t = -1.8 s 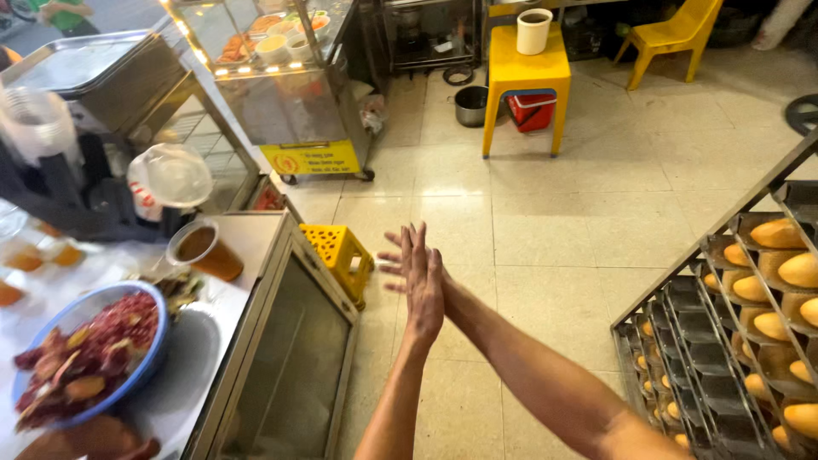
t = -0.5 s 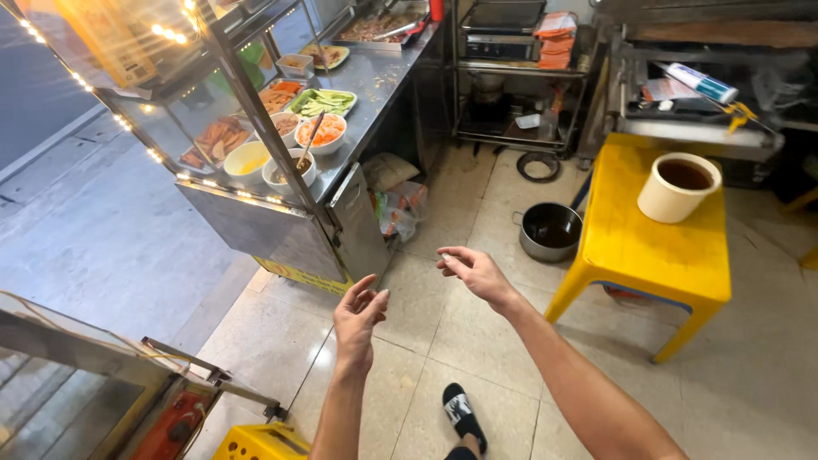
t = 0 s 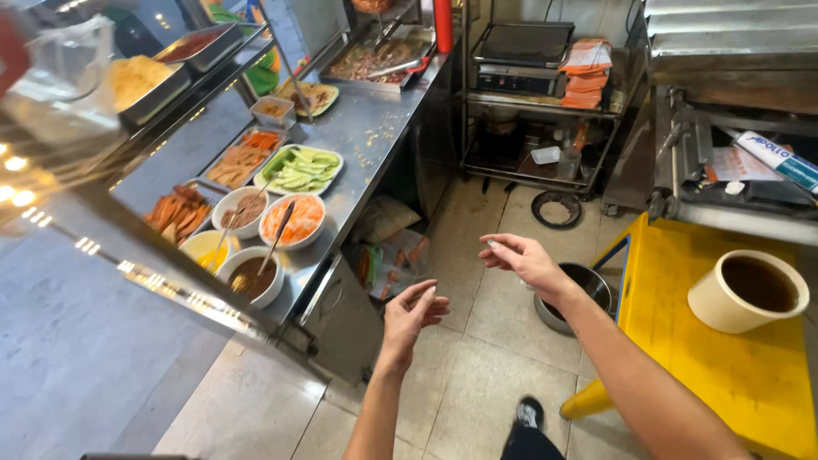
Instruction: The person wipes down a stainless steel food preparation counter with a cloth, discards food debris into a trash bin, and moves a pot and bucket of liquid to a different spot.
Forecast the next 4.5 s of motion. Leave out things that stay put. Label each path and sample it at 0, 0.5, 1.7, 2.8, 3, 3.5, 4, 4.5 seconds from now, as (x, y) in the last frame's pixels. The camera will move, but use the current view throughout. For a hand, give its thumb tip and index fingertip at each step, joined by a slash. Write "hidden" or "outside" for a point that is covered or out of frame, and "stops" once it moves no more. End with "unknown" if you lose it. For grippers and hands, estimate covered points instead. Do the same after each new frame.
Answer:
dark plaid cloth: hidden outside outside outside outside outside (457, 3) outside
dark plaid cloth: hidden hidden outside (492, 30) (447, 76) (381, 108) (420, 104) (445, 104)
left hand: (430, 289)/(434, 280) (432, 179)/(434, 178) (476, 44)/(475, 48) (466, 33)/(451, 36) (429, 54)/(430, 54) (358, 104)/(368, 95) (405, 87)/(413, 89) (443, 67)/(448, 71)
right hand: (493, 242)/(481, 238) (487, 128)/(478, 131) outside (511, 16)/(506, 6) (464, 53)/(455, 51) (457, 48)/(438, 51) (468, 66)/(464, 68) (465, 69)/(460, 63)

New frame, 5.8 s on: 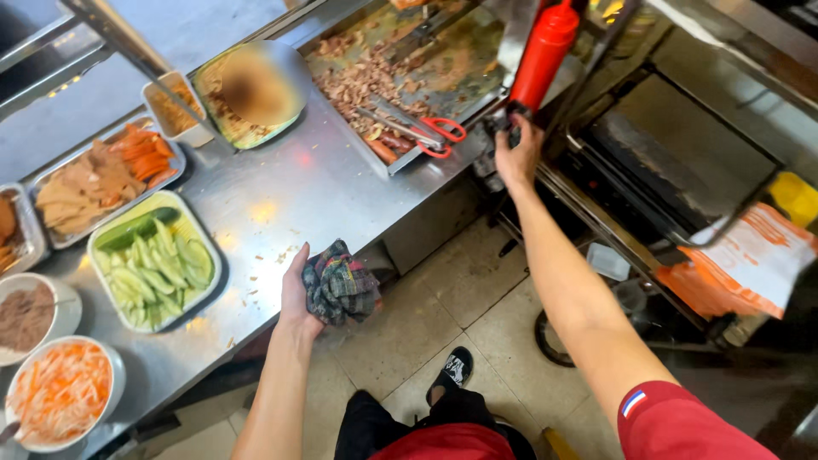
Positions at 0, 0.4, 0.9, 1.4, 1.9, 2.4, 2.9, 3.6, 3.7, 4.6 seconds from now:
dark plaid cloth: (498, 141) (447, 158) (329, 212) (313, 232) (364, 195) (346, 152) (288, 157) (229, 165) (223, 165) (312, 216)
dark plaid cloth: (339, 284) (286, 321) (261, 307) (210, 364) (209, 328) (217, 299) (195, 303) (192, 352) (192, 358) (212, 245)
left hand: (306, 244)/(337, 247) (250, 290)/(278, 287) (234, 274)/(262, 275) (172, 334)/(199, 329) (170, 298)/(196, 290) (177, 268)/(205, 255) (147, 280)/(175, 265) (134, 343)/(160, 318) (136, 350)/(161, 324) (168, 255)/(181, 226)
right hand: (500, 134)/(516, 116) (445, 171)/(449, 152) (342, 224)/(326, 201) (317, 244)/(313, 217) (368, 203)/(376, 183) (332, 159)/(335, 134) (291, 163)/(283, 137) (214, 175)/(197, 164) (210, 176)/(189, 168) (307, 204)/(302, 188)

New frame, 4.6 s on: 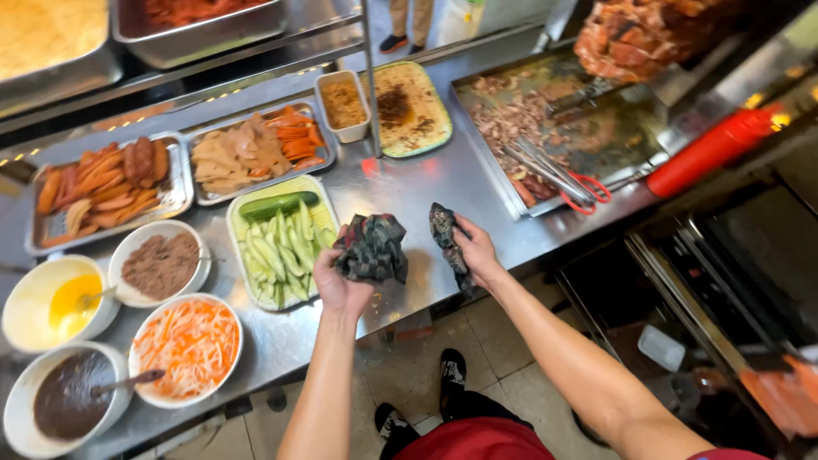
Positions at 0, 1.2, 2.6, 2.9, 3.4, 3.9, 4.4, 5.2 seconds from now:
dark plaid cloth: (449, 243) (394, 234) (353, 261) (359, 273) (398, 258) (361, 295) (331, 312) (316, 316)
dark plaid cloth: (371, 248) (465, 181) stops
left hand: (338, 248)/(349, 224) (303, 302)/(310, 303) (243, 295)/(270, 287) (245, 302)/(271, 294) (286, 411)/(266, 389) (325, 366)/(295, 364) (330, 382)/(301, 366) (328, 390)/(294, 368)
right hand: (448, 231)/(444, 214) (387, 237)/(376, 207) (337, 284)/(313, 285) (364, 269)/(338, 279) (391, 264)/(371, 249) (354, 304)/(329, 285) (322, 320)/(298, 301) (316, 330)/(285, 321)

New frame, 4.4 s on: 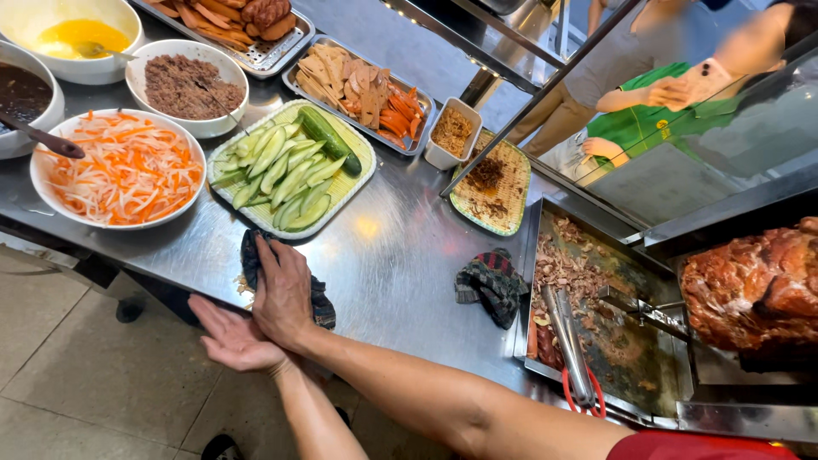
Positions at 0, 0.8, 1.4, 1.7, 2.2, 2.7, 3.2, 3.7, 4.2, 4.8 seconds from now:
dark plaid cloth: (279, 276) (262, 266) (256, 266) (253, 268) (184, 327) (303, 280) (305, 302) (143, 332) outside outside
left hand: (204, 340)/(196, 297) (194, 345)/(187, 293) (186, 334)/(176, 287) (182, 343)/(175, 293) (181, 333)/(178, 294) (137, 346)/(138, 306) (134, 334)/(137, 297) (82, 342)/(91, 301) outside unknown
right hand: (263, 275)/(262, 237) (247, 277)/(232, 242) (245, 281)/(230, 244) (242, 285)/(224, 247) (207, 328)/(181, 299) (306, 266)/(286, 247) (301, 277)/(296, 256) (125, 300)/(113, 282) outside outside

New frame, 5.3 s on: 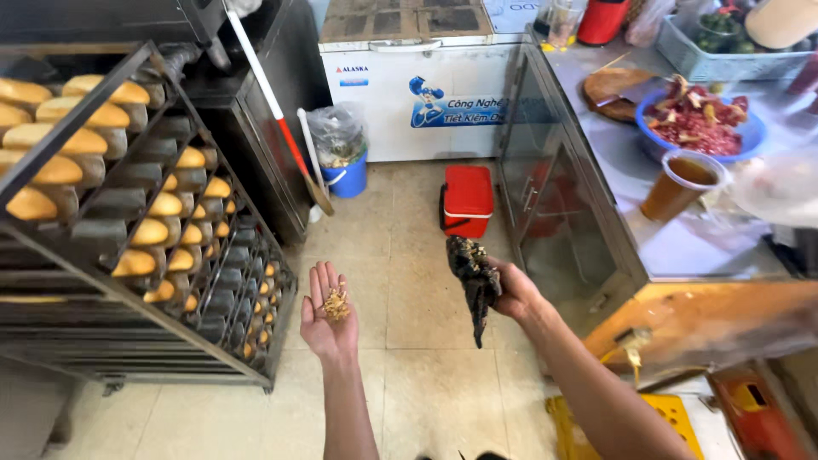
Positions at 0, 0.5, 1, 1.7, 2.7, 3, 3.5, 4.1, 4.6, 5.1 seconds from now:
dark plaid cloth: (474, 279) (432, 136) (369, 93) (330, 96) (316, 42) (297, 14) (334, 36) (350, 6) (437, 26) (512, 104)
left hand: (303, 298)/(312, 268) (311, 111)/(319, 95) (305, 83)/(314, 74) (316, 82)/(306, 92) (311, 18)/(311, 29) (309, 1)/(304, 11) (337, 47)/(337, 53) (329, 33)/(327, 41) (441, 34)/(449, 37) (524, 71)/(532, 79)
right hand: (482, 255)/(468, 258) (438, 125)/(430, 125) (374, 84)/(367, 84) (338, 95)/(339, 97) (325, 68)/(327, 62) (327, 62)/(333, 56) (323, 9)/(325, 14) (350, 10)/(348, 3) (451, 3)/(455, 11) (519, 112)/(537, 126)

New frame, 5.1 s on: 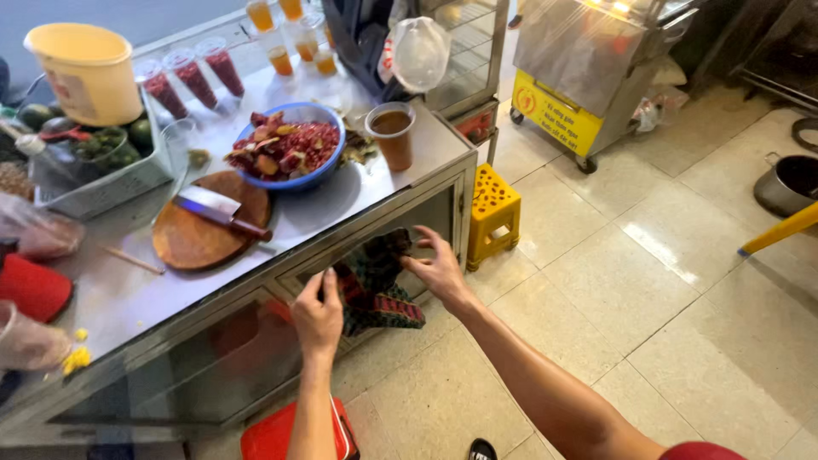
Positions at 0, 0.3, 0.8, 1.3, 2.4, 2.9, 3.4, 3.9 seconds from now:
dark plaid cloth: (377, 281) (485, 252) (529, 196) (533, 168) (690, 136) (793, 58) outside outside
left hand: (330, 272)/(327, 266) (509, 212)/(504, 209) (467, 102)/(498, 77) (569, 118)/(561, 107) (702, 98)/(679, 92) (768, 28)/(768, 41) outside outside
right hand: (396, 262)/(402, 240) (479, 252)/(463, 247) (537, 176)/(518, 170) (556, 149)/(536, 142) (679, 121)/(681, 119) (809, 64)/(793, 62) outside outside

